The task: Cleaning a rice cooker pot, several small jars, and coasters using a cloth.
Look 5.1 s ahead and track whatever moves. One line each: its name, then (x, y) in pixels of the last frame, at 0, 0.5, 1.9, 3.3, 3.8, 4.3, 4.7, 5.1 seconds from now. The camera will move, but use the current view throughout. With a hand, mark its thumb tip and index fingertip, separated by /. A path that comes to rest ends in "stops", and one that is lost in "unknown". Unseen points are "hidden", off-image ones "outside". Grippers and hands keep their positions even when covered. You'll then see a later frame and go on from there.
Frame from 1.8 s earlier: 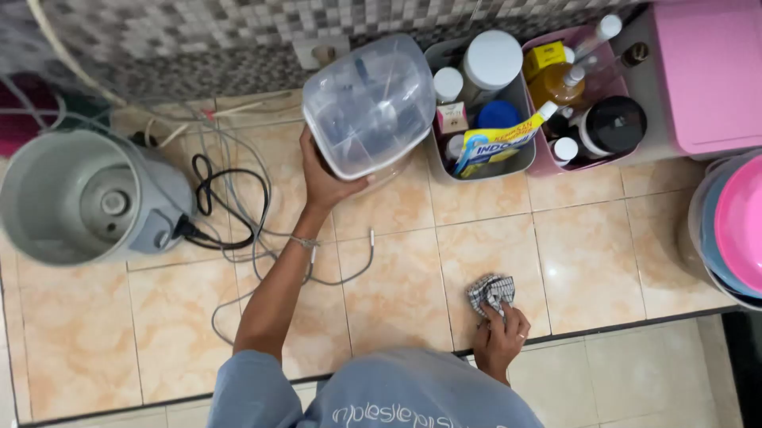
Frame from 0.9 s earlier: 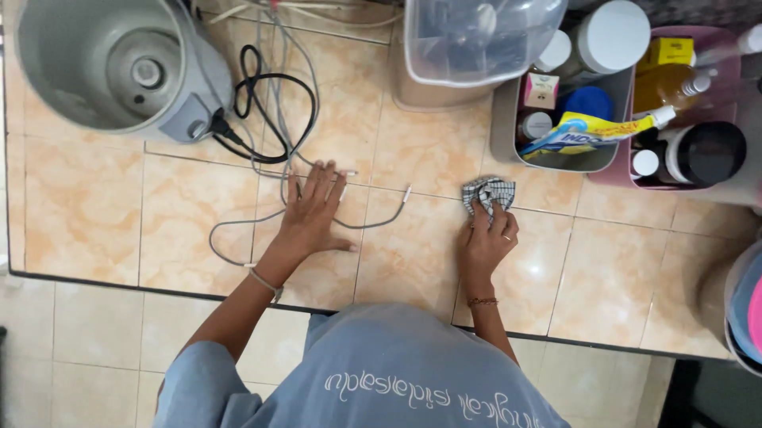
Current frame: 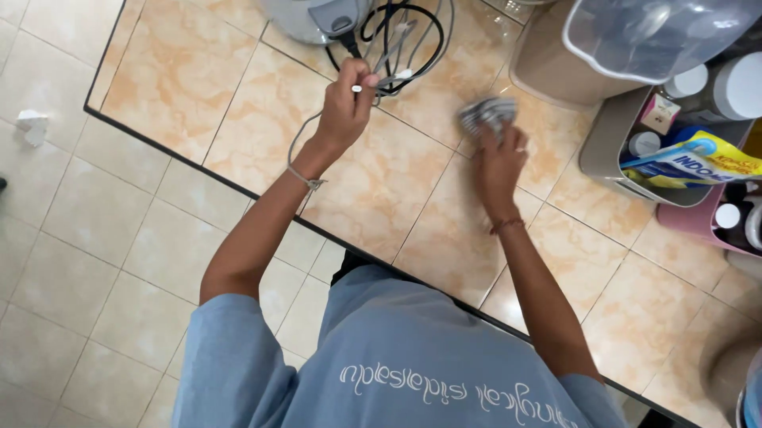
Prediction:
black-and-white checked cloth: (488, 115) (305, 219) (368, 231) (470, 182) (215, 88) outside (115, 113) (220, 125)
gray rice cooker pot: (312, 14) (312, 14) (312, 14) (312, 14) (312, 14) (312, 14) (312, 14) outside
gray charging cables: (381, 81) (327, 75) (417, 100) (420, 44) stops
left hand: (372, 74)/(364, 76) (361, 69)/(350, 67) (398, 151)/(374, 134) (357, 99)/(344, 86) (125, 76)/(85, 58) (75, 56)/(86, 55) outside (238, 13)/outside
right hand: (480, 150)/(477, 125) (338, 240)/(309, 230) (382, 260)/(365, 244) (464, 210)/(464, 185) (239, 123)/(212, 100) outside (156, 129)/(125, 118) (235, 144)/(218, 127)

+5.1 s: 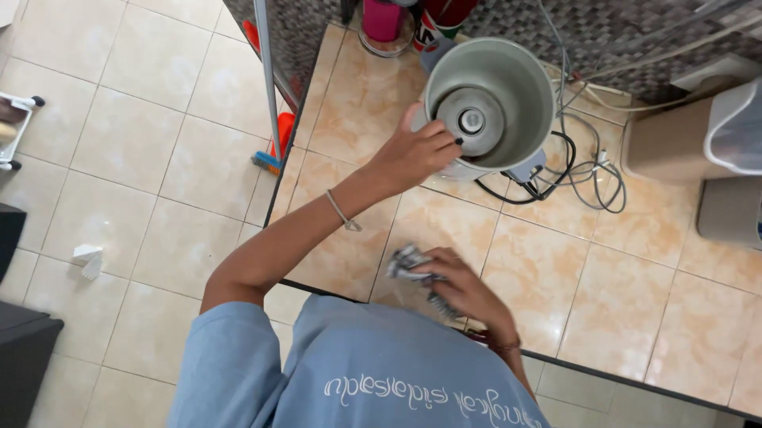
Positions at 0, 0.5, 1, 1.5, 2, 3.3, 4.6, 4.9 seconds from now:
black-and-white checked cloth: (414, 271) (495, 177) (391, 187) (441, 138) (457, 235) (411, 211) (419, 151) (428, 171)
gray rice cooker pot: (486, 109) (438, 176) (433, 169) (445, 179) (447, 175) (450, 180) stops
left hand: (447, 176)/(454, 154) (405, 237)/(412, 225) (432, 243)/(389, 182) (437, 245)/(399, 193) stops
right hand: (432, 289)/(416, 274) (502, 197)/(498, 167) (408, 215)/(404, 209) (438, 173)/(433, 166) (432, 223)/(446, 221) (429, 235)/(421, 231) (432, 172)/(414, 156) (453, 197)/(425, 182)

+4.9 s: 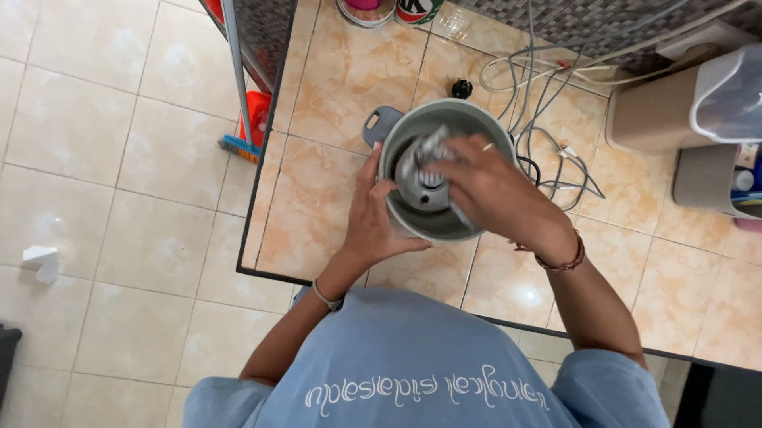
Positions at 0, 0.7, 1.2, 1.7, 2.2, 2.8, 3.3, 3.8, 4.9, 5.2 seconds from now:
black-and-white checked cloth: (426, 160) (427, 81) (395, 202) (478, 184) (423, 221) (510, 182) (502, 214) (474, 213) (508, 185) (478, 216)
gray rice cooker pot: (446, 170) (441, 167) (445, 166) (444, 170) (447, 169) (429, 159) (413, 143) (432, 180) (441, 194) (449, 192)
left hand: (433, 235)/(395, 179) (434, 232)/(382, 169) (430, 224)/(349, 173) (434, 237)/(393, 176) (433, 239)/(395, 185) (397, 243)/(383, 185) (392, 212)/(373, 196) (461, 217)/(431, 201) (474, 186)/(455, 197) (472, 181)/(454, 193)
right hand: (453, 188)/(424, 173) (436, 115)/(420, 79) (424, 244)/(385, 230) (502, 209)/(466, 194) (448, 222)/(458, 224) (509, 187)/(510, 158) (503, 218)/(510, 191) (467, 238)/(471, 215) (503, 217)/(506, 186) (484, 245)/(477, 215)

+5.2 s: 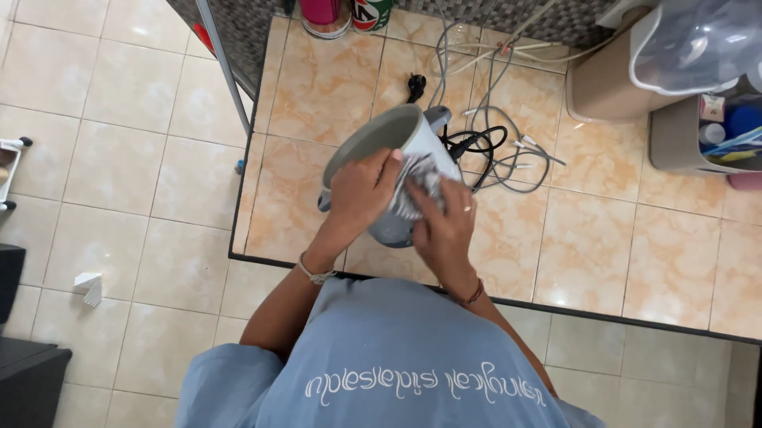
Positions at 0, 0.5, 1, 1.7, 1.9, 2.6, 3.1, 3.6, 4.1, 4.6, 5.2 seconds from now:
black-and-white checked cloth: (416, 187) (410, 188) (443, 158) (449, 157) (426, 187) (469, 180) (489, 158) (511, 151) (406, 166) (467, 211) (435, 130)
gray rice cooker pot: (391, 170) (394, 166) (392, 160) (409, 151) (440, 142) (448, 144) (415, 168) (418, 191) (420, 211) (405, 207) (392, 194)
black power cord: (476, 145) (476, 145) (476, 145) (476, 145) (476, 145) (476, 145) (476, 145) (476, 145) (476, 145) (476, 145) (459, 153)
left hand: (397, 151)/(391, 168) (403, 148)/(395, 160) (406, 137)/(385, 153) (419, 150)/(399, 160) (430, 135)/(409, 154) (460, 127)/(436, 150) (456, 193)/(422, 184) (412, 255)/(398, 247) (413, 270)/(402, 264) (385, 260)/(383, 259) (357, 243)/(361, 239)
right hand: (428, 216)/(411, 184) (426, 211)/(406, 183) (451, 190)/(440, 154) (452, 189)/(444, 156) (433, 208)/(420, 191) (469, 207)/(461, 189) (485, 186)/(484, 158) (509, 161)/(511, 137) (426, 180)/(402, 161) (471, 187)/(461, 155) (418, 111)/(424, 104)

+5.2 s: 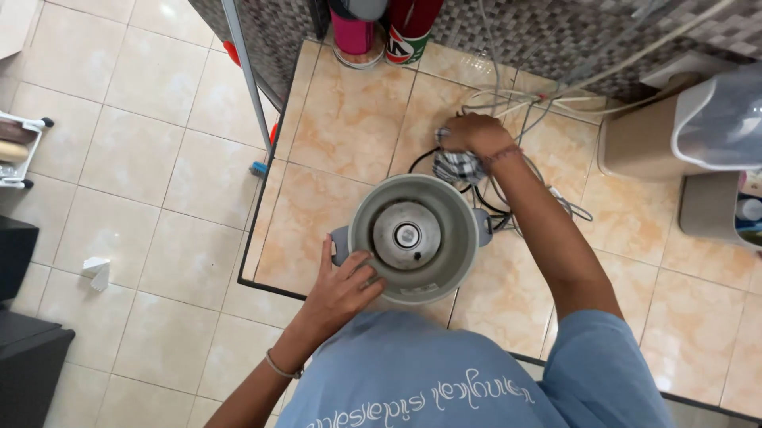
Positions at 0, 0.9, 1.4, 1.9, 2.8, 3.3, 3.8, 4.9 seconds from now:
black-and-white checked cloth: (458, 163) (503, 242) (547, 260) (396, 160) (467, 115) (451, 96) (425, 150) (272, 243)
gray rice cooker pot: (412, 239) (453, 175) (440, 193) (489, 219) (432, 202) (428, 211) (440, 227) (436, 241)
black power cord: (482, 196) (498, 252) (493, 215) stops
left hand: (373, 286)/(377, 283) (395, 182)/(382, 146) (375, 196)/(372, 157) (437, 235)/(425, 206) (465, 248)/(441, 198) (467, 251)/(446, 201) (484, 271)/(450, 200) (280, 226)/(242, 207)
right hand: (444, 143)/(449, 135) (488, 206)/(501, 203) (552, 237)/(551, 214) (417, 158)/(389, 136) (479, 92)/(487, 63) (457, 85)/(455, 76) (429, 141)/(430, 128) (304, 230)/(290, 216)

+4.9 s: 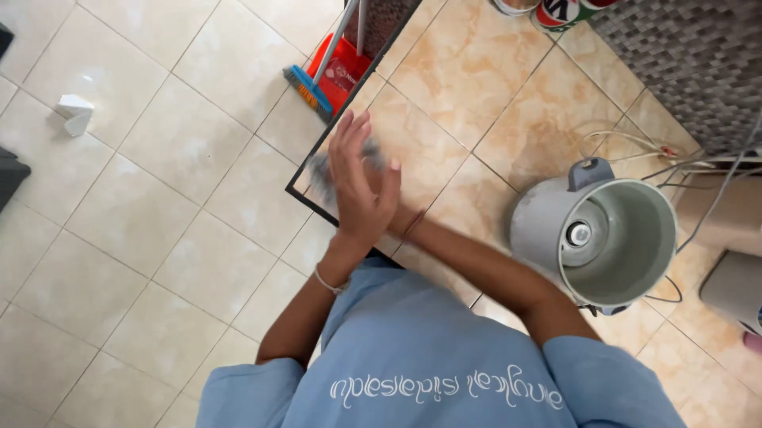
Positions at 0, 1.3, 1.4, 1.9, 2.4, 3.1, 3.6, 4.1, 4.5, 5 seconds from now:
black-and-white checked cloth: (333, 172) (618, 323) (604, 317) (573, 310) (481, 263) (430, 213) (437, 195) (437, 195) (437, 195) (448, 193)
gray rice cooker pot: (595, 238) (660, 141) (665, 132) (662, 126) (639, 133) stops
gray can sleeve with logo: outside outside outside outside outside (459, 62) (418, 108) (418, 114) (429, 114) (425, 130)
dark red can sleeve with logo: outside outside outside outside outside outside outside (504, 75) (515, 168) (521, 161)
left hand: (398, 159)/(375, 123) (576, 129)/(585, 126) (587, 115)/(598, 109) (566, 108)/(616, 92) (560, 7)/outside (464, 68)/(458, 24) (419, 95)/(415, 81) (419, 103)/(416, 89) (428, 95)/(418, 75) (428, 116)/(422, 96)
right hand: (372, 170)/(358, 150) (576, 287)/(578, 283) (563, 285)/(566, 283) (527, 284)/(533, 272) (449, 249)/(460, 240) (427, 211)/(443, 208) (451, 178)/(487, 176) (479, 90)/(528, 69) (503, 164)/(552, 147) (417, 212)/(443, 195)

